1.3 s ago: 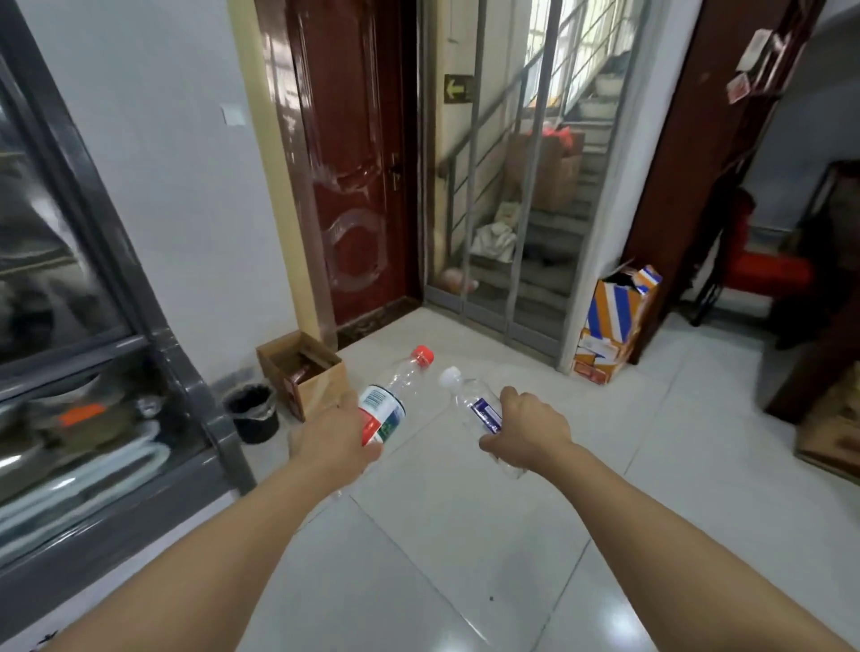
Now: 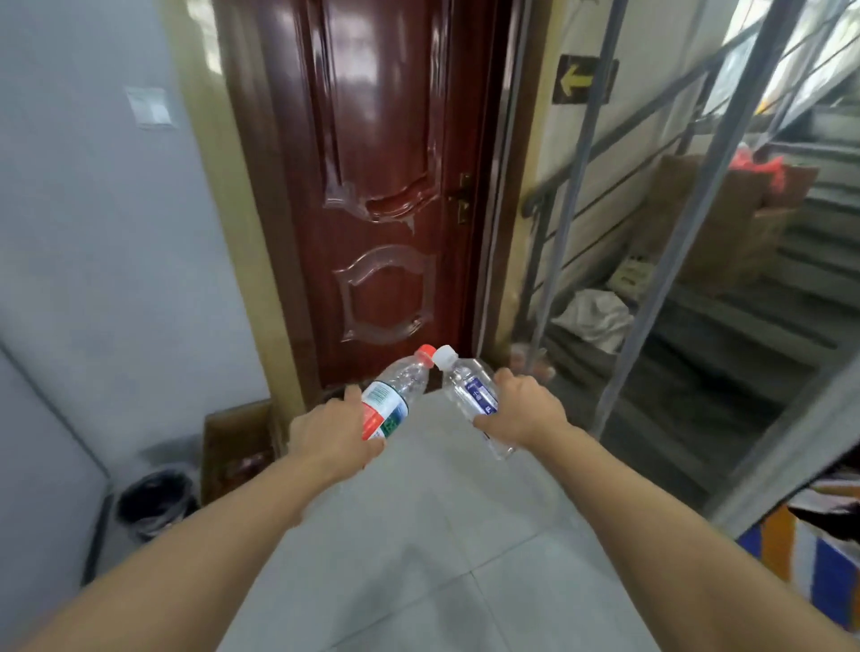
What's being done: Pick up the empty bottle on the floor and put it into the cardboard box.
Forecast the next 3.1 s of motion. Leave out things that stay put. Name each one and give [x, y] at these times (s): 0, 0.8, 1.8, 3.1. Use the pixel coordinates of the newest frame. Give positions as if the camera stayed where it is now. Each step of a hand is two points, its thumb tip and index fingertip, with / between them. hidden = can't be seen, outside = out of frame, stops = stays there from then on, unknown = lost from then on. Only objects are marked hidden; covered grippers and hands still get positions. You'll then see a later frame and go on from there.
clear plastic bottle with red cap and red-white label: [382, 407] [329, 294] [205, 350] [246, 483]
clear plastic bottle with white cap and blue label: [477, 398] [395, 271] [239, 299] [247, 458]
left hand: [381, 433]/[354, 400] [337, 306]/[311, 293] [221, 351]/[189, 361] [255, 477]/[243, 495]
right hand: [471, 417]/[497, 388] [396, 279]/[403, 266] [248, 301]/[236, 294] [253, 459]/[250, 455]

